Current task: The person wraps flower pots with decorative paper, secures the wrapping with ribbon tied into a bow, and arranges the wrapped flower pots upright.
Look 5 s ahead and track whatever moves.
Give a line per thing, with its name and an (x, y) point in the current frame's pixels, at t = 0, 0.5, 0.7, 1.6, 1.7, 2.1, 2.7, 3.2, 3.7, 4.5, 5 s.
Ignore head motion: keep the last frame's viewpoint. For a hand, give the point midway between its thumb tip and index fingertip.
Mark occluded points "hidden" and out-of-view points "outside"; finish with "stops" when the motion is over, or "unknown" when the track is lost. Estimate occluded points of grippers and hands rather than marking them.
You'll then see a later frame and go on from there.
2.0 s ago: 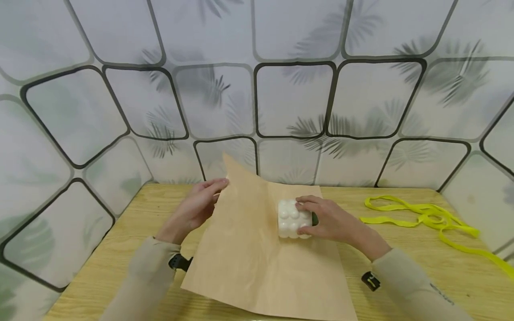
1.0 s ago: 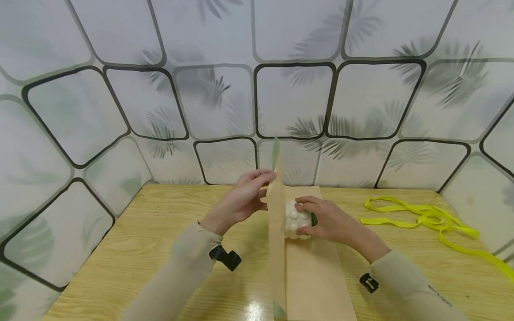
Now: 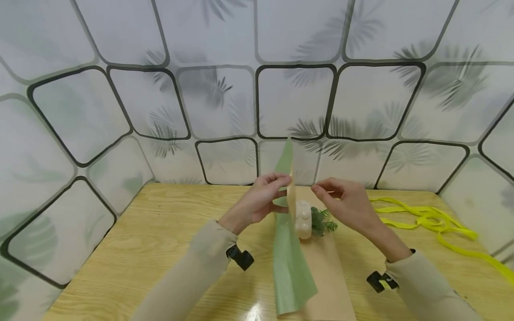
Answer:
green and tan wrapping paper: (294, 251) (301, 245) (302, 245) (308, 242) (307, 242) (308, 242) (309, 242) (308, 245) stops
left hand: (293, 179) (301, 184) (302, 185) (282, 206) (282, 205) (282, 205) (282, 205) (281, 204) (283, 205) (286, 203) (288, 203)
right hand: (312, 190) (305, 206) (303, 209) (333, 229) (330, 225) (326, 198) (322, 202) (296, 216) (299, 221) (297, 217) (297, 217)

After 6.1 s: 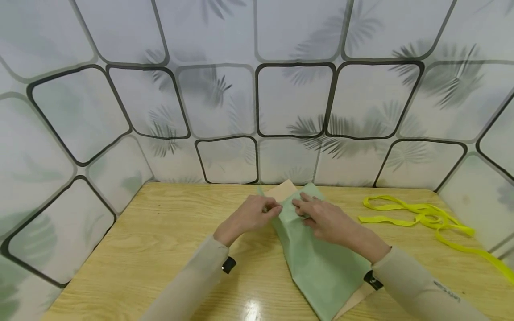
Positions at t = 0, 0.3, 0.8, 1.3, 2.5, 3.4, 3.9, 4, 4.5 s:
green and tan wrapping paper: (315, 248) (316, 248) (309, 238) (301, 229) (299, 223) (297, 222) (296, 223) (297, 223) (301, 223)
left hand: (281, 210) (281, 215) (281, 223) (279, 229) (239, 229) (240, 218) (249, 209) (252, 208) (264, 203)
right hand: (300, 218) (302, 219) (300, 213) (297, 217) (277, 221) stops

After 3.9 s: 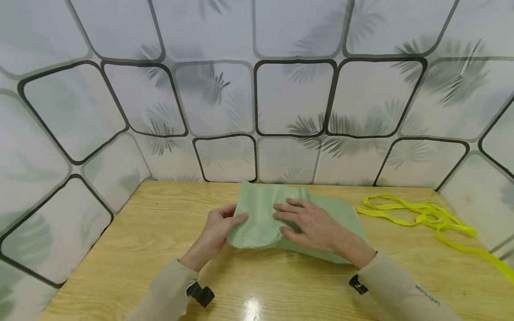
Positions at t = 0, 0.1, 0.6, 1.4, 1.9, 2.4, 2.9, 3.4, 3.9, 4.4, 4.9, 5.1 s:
left hand: (248, 209) (250, 208) (263, 203) (272, 202) (275, 202) (279, 202) (278, 206) (274, 210) (281, 211) (275, 227) (284, 234) (286, 233)
right hand: (276, 222) (276, 222) (276, 223) (284, 225) (287, 225) (290, 226) (291, 227) (292, 221) (290, 222) (290, 224) (291, 216) (290, 221)

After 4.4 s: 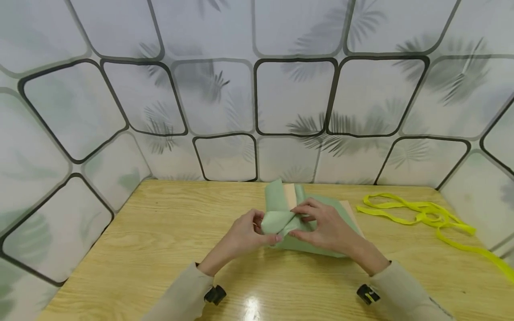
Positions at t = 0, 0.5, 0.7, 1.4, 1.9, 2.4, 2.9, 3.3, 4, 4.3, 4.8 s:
left hand: (274, 226) (283, 234) (285, 233) (281, 227) (286, 226) (282, 229) (283, 227) (282, 229) (286, 231) (290, 229) (291, 229)
right hand: (290, 223) (290, 215) (289, 221) (290, 225) (289, 222) (292, 225) (291, 228) (290, 230) (295, 230) (313, 216) (359, 237)

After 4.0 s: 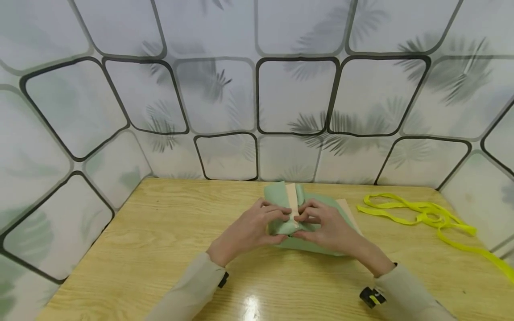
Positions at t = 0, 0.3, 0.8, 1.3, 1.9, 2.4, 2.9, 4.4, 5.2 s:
green and tan wrapping paper: (302, 221) (307, 221) (313, 221) (312, 221) (310, 219) (306, 216) (293, 215) (291, 211) (287, 208)
left hand: (288, 230) (291, 228) (292, 228) (292, 228) (292, 228) (291, 228) (291, 229) (289, 230) (275, 227)
right hand: (296, 229) (315, 215) (360, 236) (360, 231) (355, 210) (343, 197) (309, 205) (302, 232) (293, 225)

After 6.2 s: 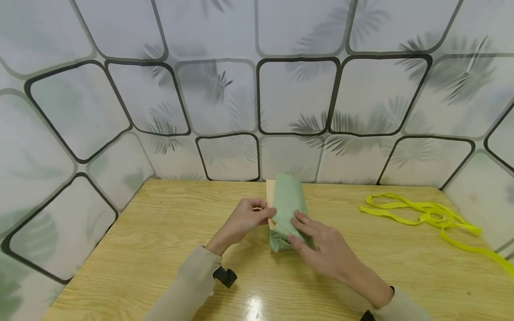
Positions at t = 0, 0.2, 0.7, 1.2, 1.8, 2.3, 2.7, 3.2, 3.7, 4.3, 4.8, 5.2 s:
left hand: (272, 213) (272, 213) (272, 215) (272, 211) (278, 215) (281, 228) (282, 229) (285, 229) (285, 230) (289, 229) (290, 233) (294, 223)
right hand: (291, 227) (295, 222) (292, 228) (289, 232) (290, 232) (290, 231) (292, 230) (298, 236) (295, 236) (301, 233) (372, 212) (382, 221)

